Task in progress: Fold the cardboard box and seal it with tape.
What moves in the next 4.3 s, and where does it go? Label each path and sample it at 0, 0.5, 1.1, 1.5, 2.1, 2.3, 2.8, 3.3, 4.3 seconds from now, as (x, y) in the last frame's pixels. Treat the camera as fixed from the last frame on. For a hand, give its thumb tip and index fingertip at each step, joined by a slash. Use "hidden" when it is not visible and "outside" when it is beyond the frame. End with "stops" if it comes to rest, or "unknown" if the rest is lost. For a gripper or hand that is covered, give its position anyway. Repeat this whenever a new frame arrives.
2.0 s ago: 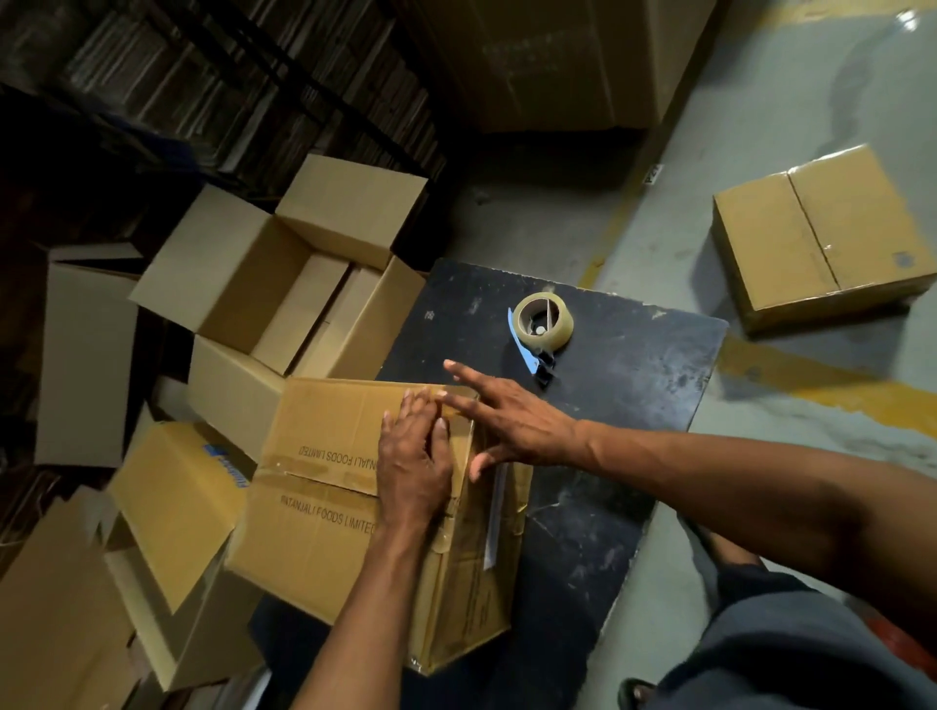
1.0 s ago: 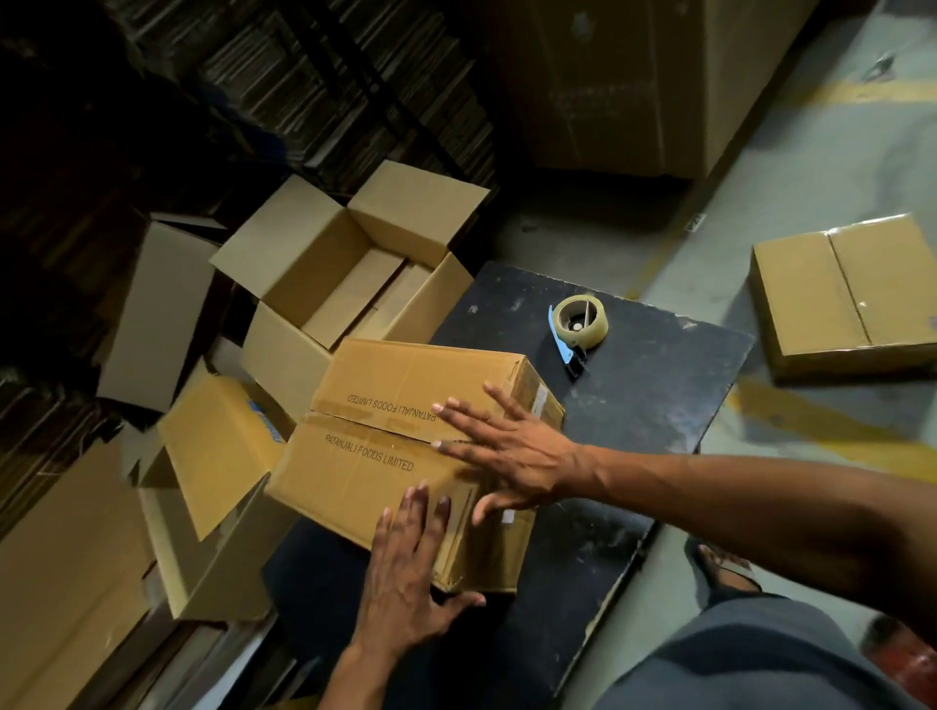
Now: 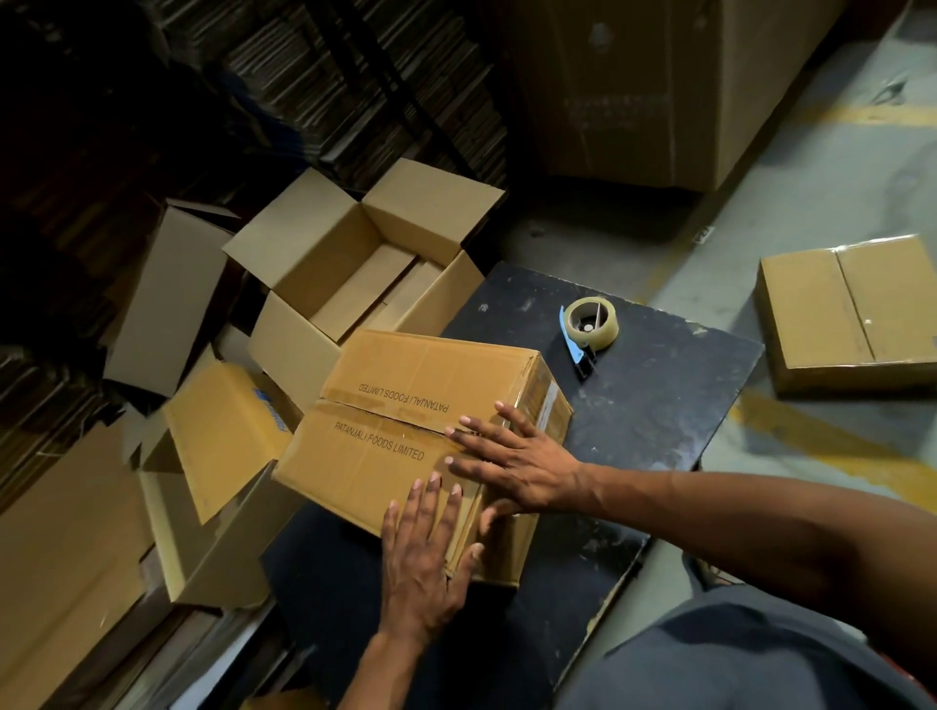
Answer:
brown Patanjali printed cardboard box: (413, 436) (410, 431) (418, 428) (406, 434) (366, 507) (370, 500) (356, 459) (381, 458) (394, 455)
blue tape dispenser with tape roll: (587, 328) (587, 328) (587, 328) (587, 328) (587, 328) (587, 328) (587, 328) (587, 328) (619, 355)
left hand: (474, 541)/(454, 487) (507, 446)/(472, 400) (503, 441)/(487, 398) (479, 486)/(473, 432) (460, 461)/(401, 451) (456, 518)/(424, 485) (348, 528)/(337, 508) (422, 525)/(368, 516) (493, 420)/(463, 404)
right hand: (482, 515)/(452, 447) (506, 404)/(535, 344) (527, 375)/(515, 330) (523, 416)/(508, 388) (412, 368)/(424, 357) (428, 382)/(452, 395) (421, 459)/(431, 458) (447, 379)/(472, 380) (604, 341)/(603, 330)

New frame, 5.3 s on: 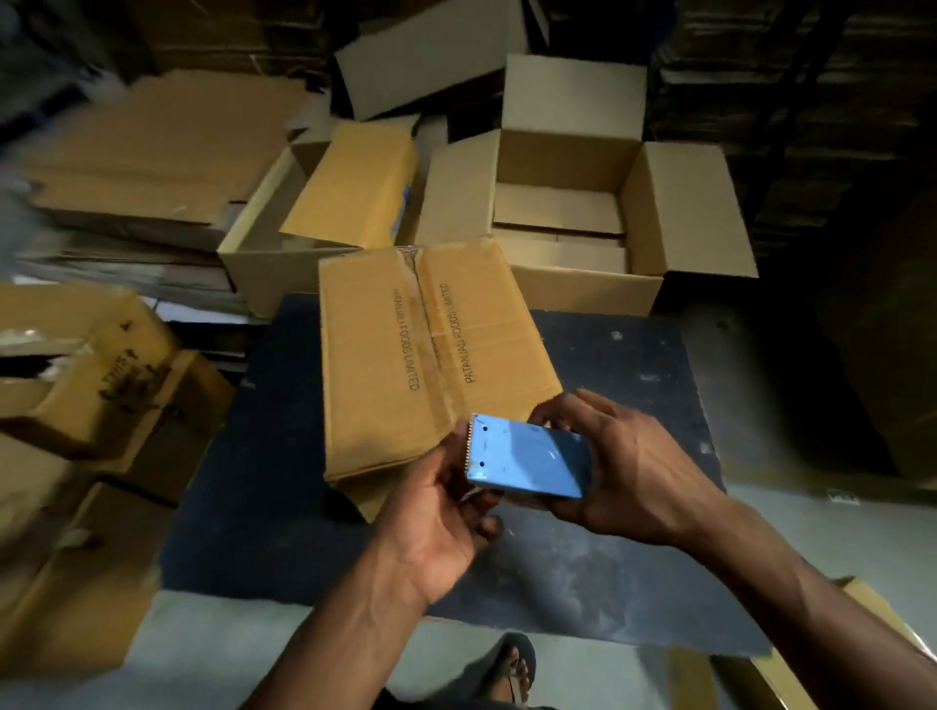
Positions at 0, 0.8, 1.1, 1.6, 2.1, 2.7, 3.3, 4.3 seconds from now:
blue tape dispenser with tape roll: (530, 460) (430, 441) (422, 443) (422, 446) (415, 448) (460, 436) (541, 422) (612, 412)
left hand: (472, 438)/(497, 441) (275, 480)/(288, 487) (295, 485)/(309, 499) (349, 496)/(343, 542) (377, 493)/(361, 447) (364, 474)/(370, 449) (363, 483)/(369, 449) (488, 484)/(480, 426)
right hand: (536, 503)/(532, 424) (443, 459)/(402, 396) (433, 462)/(391, 401) (428, 460)/(391, 409) (415, 455)/(372, 419) (487, 432)/(413, 412) (558, 419)/(496, 399) (634, 404)/(571, 394)

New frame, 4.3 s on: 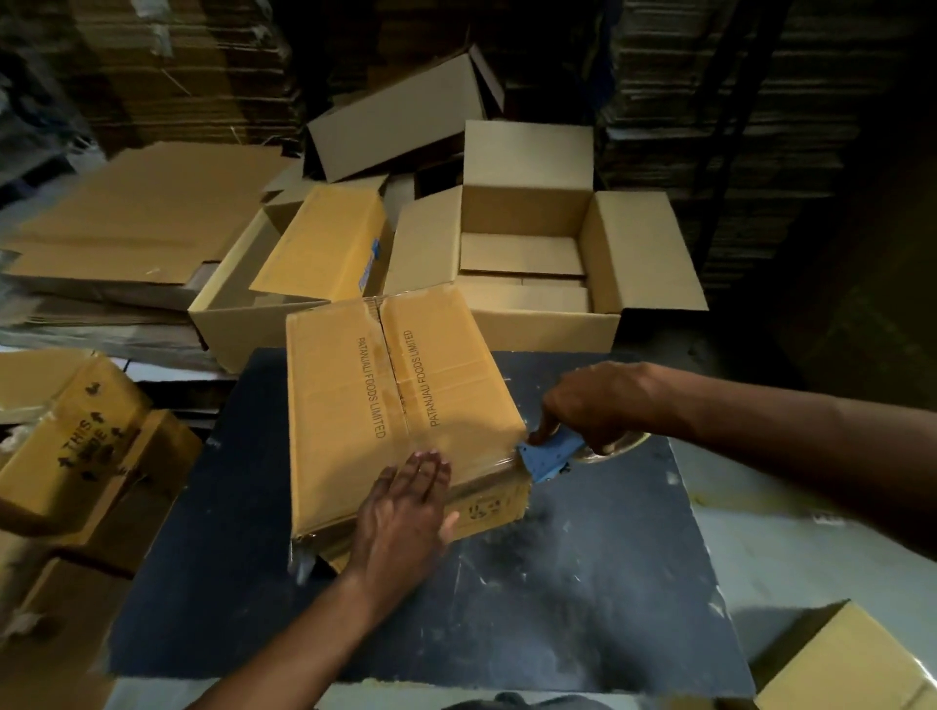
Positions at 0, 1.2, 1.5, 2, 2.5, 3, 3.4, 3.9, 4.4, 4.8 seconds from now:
brown Patanjali printed cardboard box: (403, 417) (448, 395) (482, 395) (514, 406) (494, 403) (419, 427) (389, 441) (396, 444) (382, 447) (385, 444)
blue tape dispenser with tape roll: (564, 451) (583, 467) (604, 493) (605, 502) (594, 486) (610, 480) stops
left hand: (450, 532)/(441, 472) (552, 501)/(539, 446) (559, 494)/(533, 458) (589, 470)/(562, 460) (593, 456)/(557, 446) (355, 432)/(403, 420) (308, 557)/(364, 469) (333, 537)/(372, 468) (324, 541)/(358, 492) (329, 533)/(334, 519)
right hand: (584, 443)/(525, 436) (617, 459)/(552, 448) (593, 477)/(576, 464) (598, 501)/(576, 474) (595, 474)/(579, 462) (548, 533)/(538, 514) (314, 623)/(388, 539) (323, 578)/(405, 529) (359, 564)/(423, 536) (358, 582)/(424, 556)

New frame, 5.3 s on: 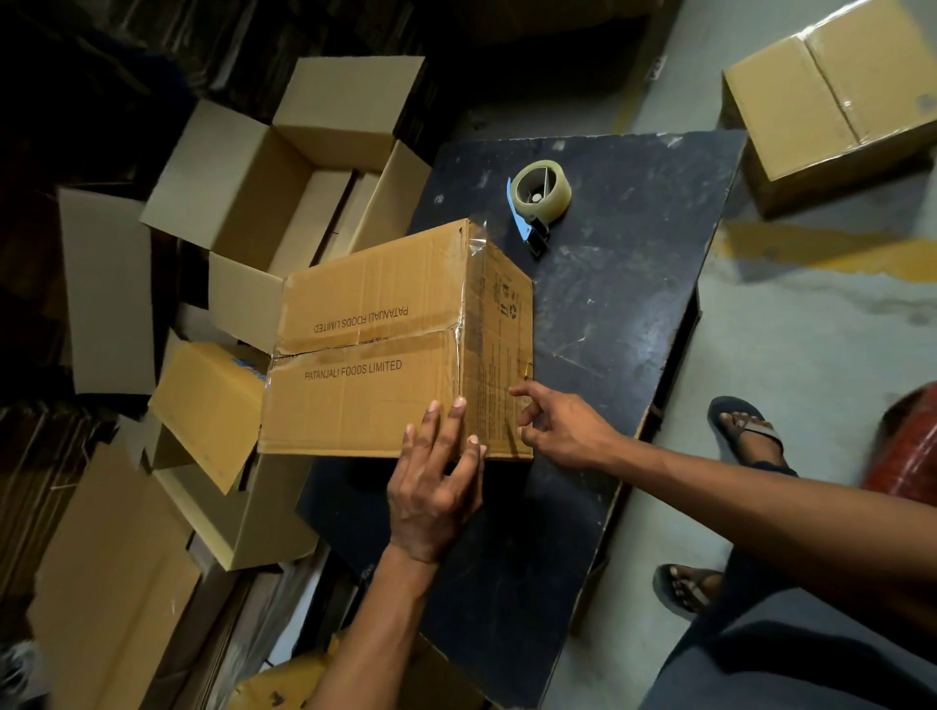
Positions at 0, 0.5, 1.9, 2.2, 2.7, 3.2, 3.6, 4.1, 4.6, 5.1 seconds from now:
brown Patanjali printed cardboard box: (398, 348) (402, 346) (384, 324) (386, 321) (383, 323) (384, 316) (379, 317) (383, 323) (385, 324) (376, 326)
left hand: (477, 452)/(473, 440) (458, 446)/(442, 394) (442, 236)/(419, 229) (443, 237)/(420, 229) (443, 243)/(421, 233) (444, 242)/(421, 230) (462, 247)/(422, 229) (465, 257)/(419, 228) (466, 254)/(417, 229) (386, 445)/(372, 401)
right hand: (520, 431)/(508, 385) (496, 410)/(506, 367) (497, 272)/(518, 224) (464, 228)/(459, 204) (495, 346)/(474, 254) (454, 271)/(473, 229) (485, 253)/(477, 223) (482, 255)/(466, 238) (497, 285)/(474, 246) (473, 418)/(426, 348)

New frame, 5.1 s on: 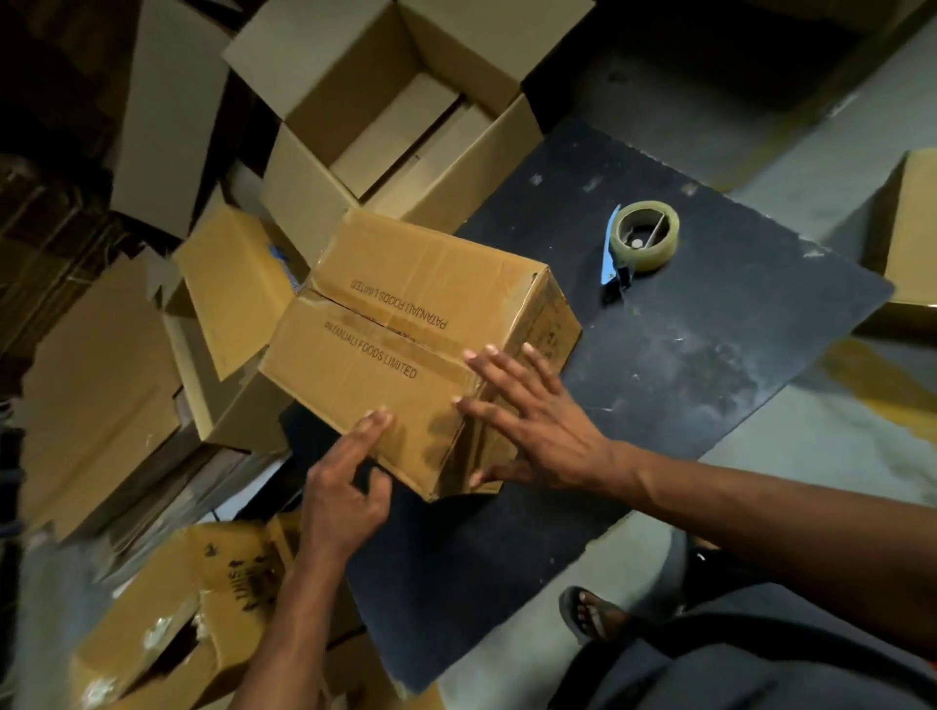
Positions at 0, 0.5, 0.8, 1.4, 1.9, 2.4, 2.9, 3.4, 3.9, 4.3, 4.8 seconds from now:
brown Patanjali printed cardboard box: (417, 348) (345, 404) (322, 421) (367, 342) (231, 368) outside outside outside outside outside outside
left hand: (380, 462)/(384, 410) (407, 493)/(399, 449) (325, 420)/(303, 409) (333, 382)/(324, 406) (201, 353)/(185, 365) outside outside outside outside outside outside
right hand: (472, 478)/(456, 389) (449, 476)/(429, 416) (398, 347)/(405, 314) (381, 259)/(412, 245) (382, 198)/(403, 163) unknown

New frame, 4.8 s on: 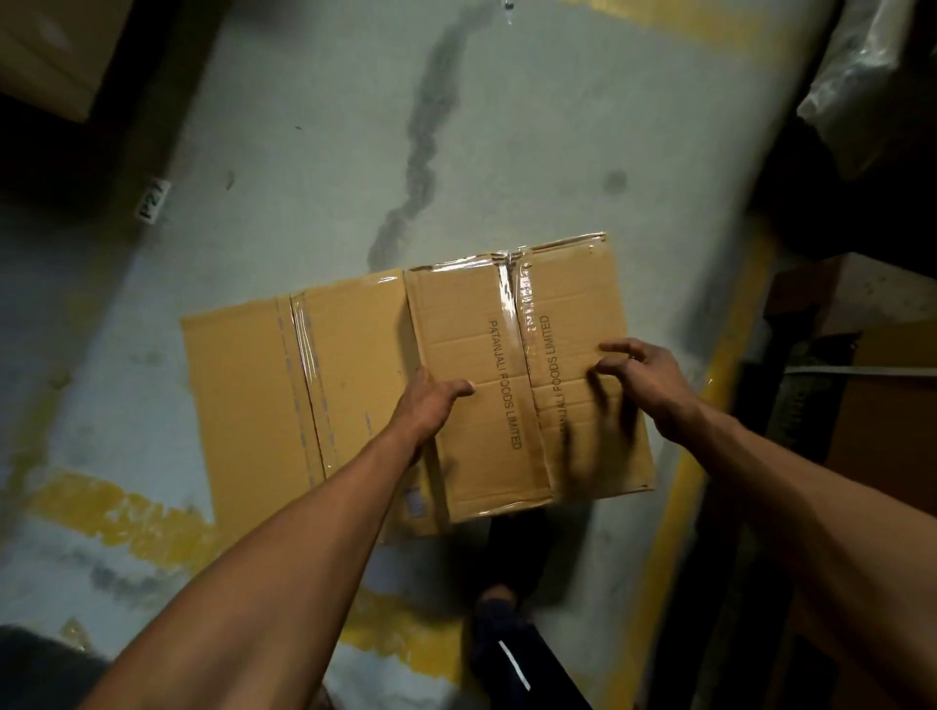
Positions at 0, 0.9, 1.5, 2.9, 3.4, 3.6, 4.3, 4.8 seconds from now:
brown Patanjali printed cardboard box: (530, 378) outside hidden hidden hidden hidden hidden hidden
left hand: (478, 379)/(453, 367) outside unknown
right hand: (598, 367)/(599, 349) outside unknown

